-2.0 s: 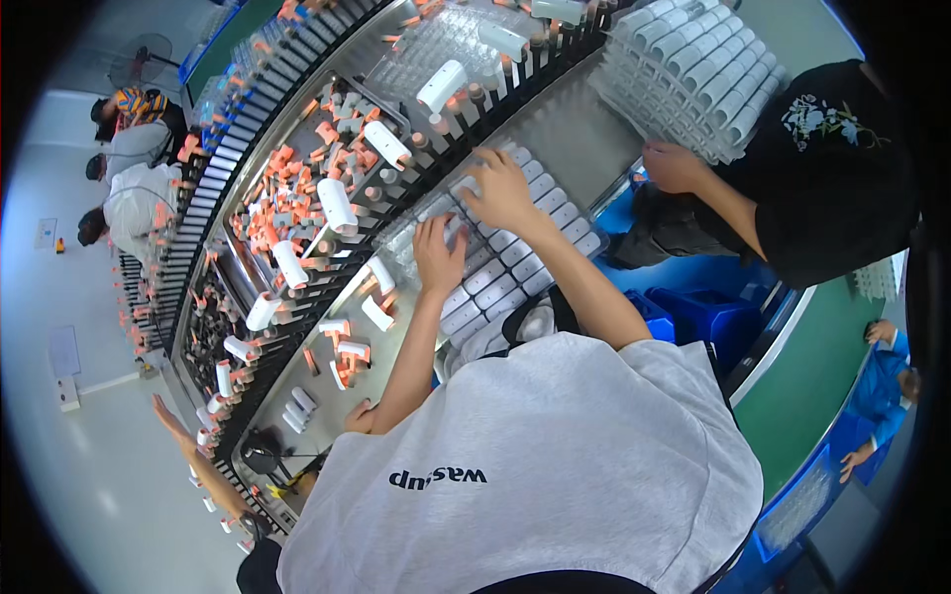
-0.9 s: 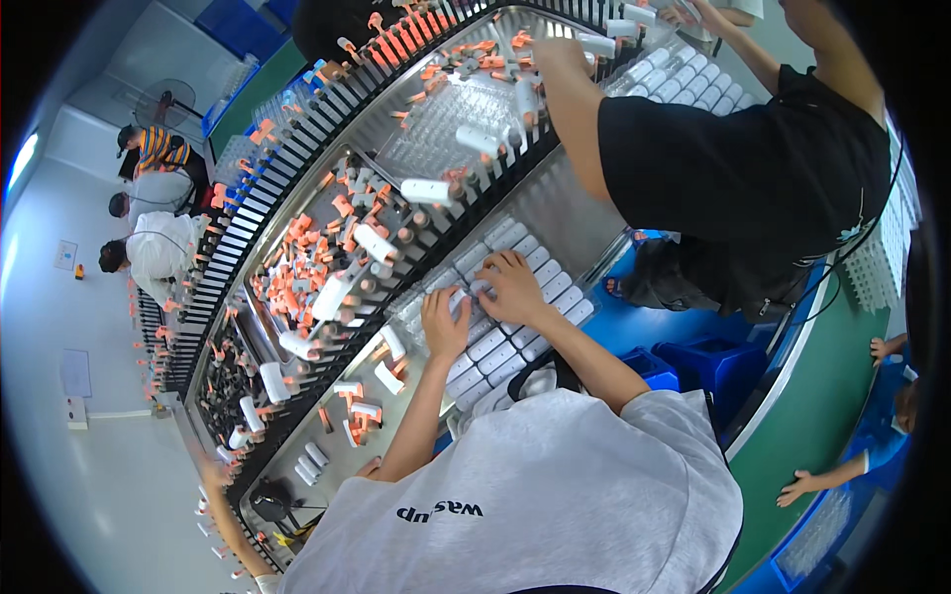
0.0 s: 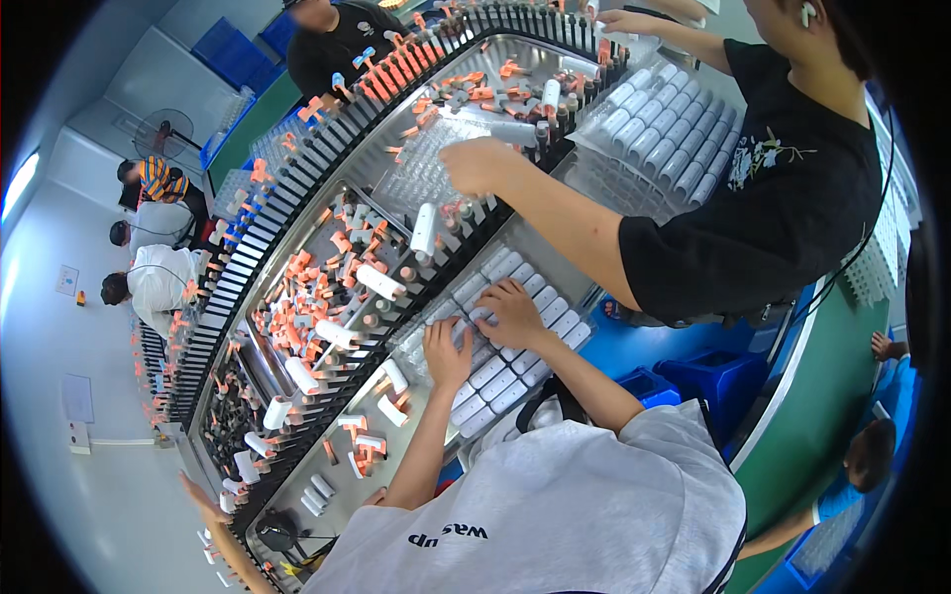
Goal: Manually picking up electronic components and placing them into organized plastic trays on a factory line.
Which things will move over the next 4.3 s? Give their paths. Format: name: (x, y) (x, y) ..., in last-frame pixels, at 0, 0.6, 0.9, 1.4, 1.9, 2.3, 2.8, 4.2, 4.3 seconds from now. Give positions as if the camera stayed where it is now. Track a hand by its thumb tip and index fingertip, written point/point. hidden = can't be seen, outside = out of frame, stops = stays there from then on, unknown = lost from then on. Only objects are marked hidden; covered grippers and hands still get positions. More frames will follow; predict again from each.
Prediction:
white plastic component shell: (459, 330) (459, 332) (459, 331) (454, 329) (449, 331) (463, 316) (508, 164) (331, 335) (328, 337)
white plastic component shell: (481, 313) (481, 315) (481, 314) (480, 305) (500, 291) stops
left hand: (467, 330)/(457, 320) (466, 332)/(457, 322) (468, 330)/(457, 321) (460, 328)/(449, 319) (450, 331)/(445, 320) (464, 313)/(461, 297) (520, 179)/(515, 150) (346, 342)/(317, 320) (343, 345)/(313, 324)
right hand: (480, 324)/(479, 308) (478, 324)/(478, 309) (479, 323)/(479, 308) (482, 314)/(483, 297) (498, 294)/(501, 281) (495, 299)/(501, 280) (496, 296)/(499, 279) (490, 302)/(493, 287) (490, 302)/(493, 286)

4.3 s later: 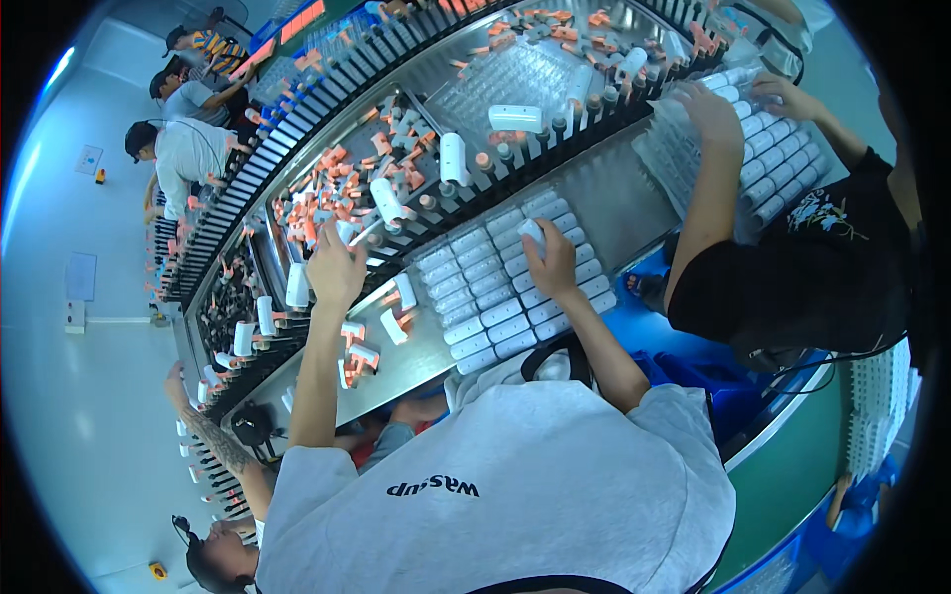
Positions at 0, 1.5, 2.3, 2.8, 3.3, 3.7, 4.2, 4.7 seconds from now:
white plastic component shell: (532, 233) (544, 227) (546, 230) (581, 157) (475, 120) (376, 215) (376, 215) hidden
white plastic component shell: hidden (465, 303) (590, 74) (506, 115) (447, 152) (327, 254) (327, 254) hidden
left hand: (357, 245)/(330, 216) (462, 301)/(463, 293) (616, 99)/(604, 71) (526, 139)/(528, 123) (454, 183)/(431, 157) (452, 285)/(436, 258) (493, 323)/(492, 308) (469, 294)/(476, 286)
right hand: (524, 238)/(532, 223) (536, 235)/(543, 218) (540, 237)/(548, 221) (584, 159)/(589, 161) (472, 128)/(495, 112) (478, 238)/(487, 212) (508, 274)/(503, 258) (588, 348)/(578, 353)

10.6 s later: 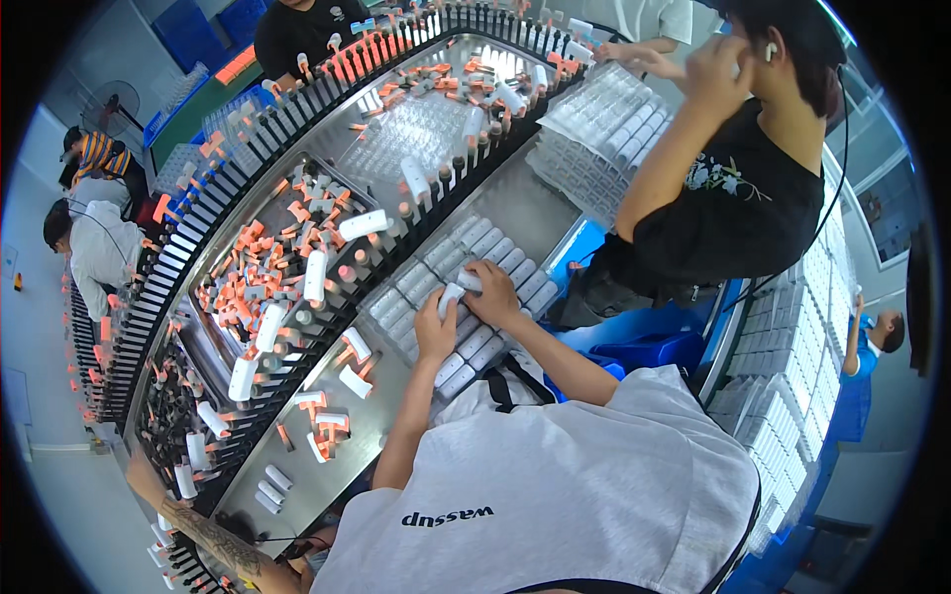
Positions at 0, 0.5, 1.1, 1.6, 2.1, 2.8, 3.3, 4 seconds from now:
white plastic component shell: (470, 279) (470, 279) (495, 229) (457, 142) (384, 187) (317, 261) (279, 307) hidden
right hand: (468, 292)/(468, 268) (468, 291)/(469, 268) (474, 231)/(489, 218) (448, 156)/(445, 134) (392, 207)/(380, 181) (337, 300)/(318, 244) (465, 305)/(462, 280) (470, 309)/(473, 292)

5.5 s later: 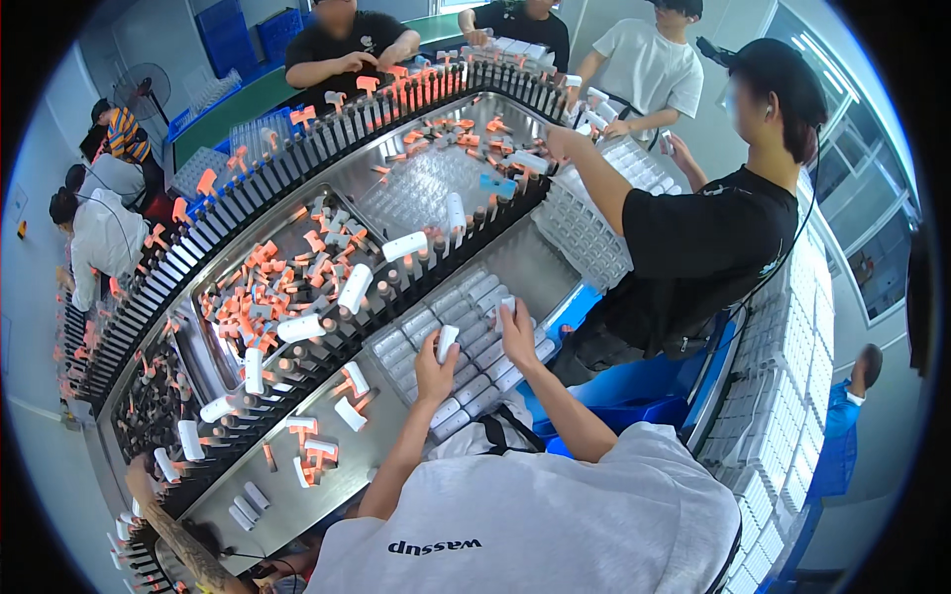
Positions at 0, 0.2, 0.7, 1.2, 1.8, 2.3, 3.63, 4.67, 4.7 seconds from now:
white plastic component shell: (446, 342) (456, 312) (416, 223) (385, 262) (312, 323) (260, 368) hidden hidden hidden
white plastic component shell: (505, 312) (510, 313) (511, 341) (493, 335) (492, 341) (516, 334) (473, 320) stops
white plastic component shell: hidden hidden hidden hidden hidden hidden (432, 347) (456, 301) (467, 292)
left hand: (455, 344)/(442, 331) (469, 315)/(453, 299) (430, 224)/(411, 224) (393, 271)/(376, 257) (345, 326)/(317, 304) (481, 370)/(479, 351) (431, 347)/(430, 337) (461, 310)/(455, 296) (471, 294)/(468, 282)
right hand: (500, 306)/(507, 298) (501, 310)/(510, 302) (501, 339)/(508, 331) (483, 336)/(492, 327) (482, 343)/(491, 335) (504, 335)/(511, 328) (467, 330)/(471, 310) stops

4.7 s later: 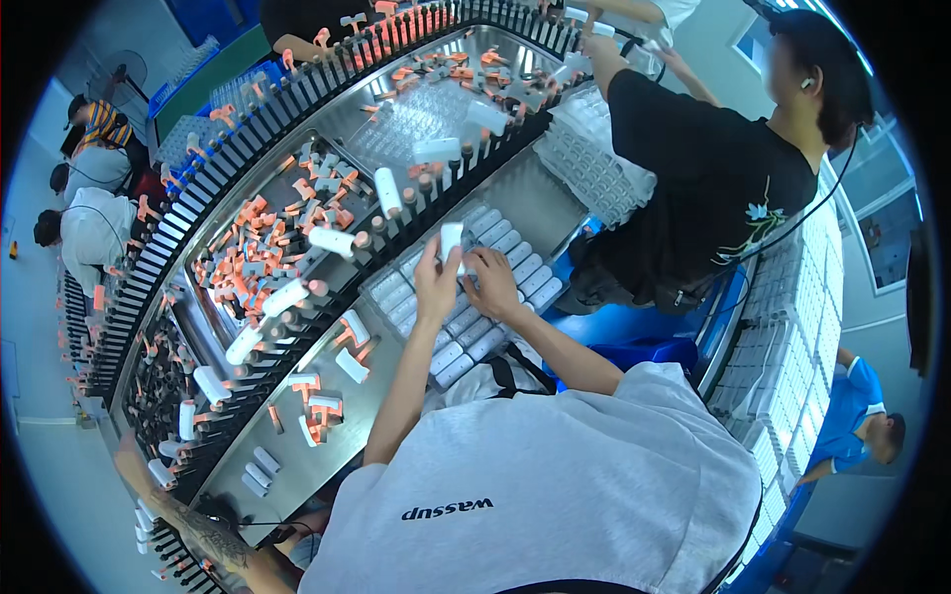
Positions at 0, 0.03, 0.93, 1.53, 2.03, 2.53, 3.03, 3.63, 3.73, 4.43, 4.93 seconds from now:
white plastic component shell: (450, 242) (462, 232) (433, 150) (373, 200) (312, 263) hidden hidden hidden hidden hidden hidden
white plastic component shell: hidden hidden hidden hidden hidden (447, 323) (437, 283) stops
left hand: (456, 252)/(448, 237) (466, 234)/(462, 222) (456, 156)/(436, 147) (399, 219)/(373, 185) (447, 357)/(442, 348) (443, 330)/(437, 314) (437, 281)/(433, 271) stops

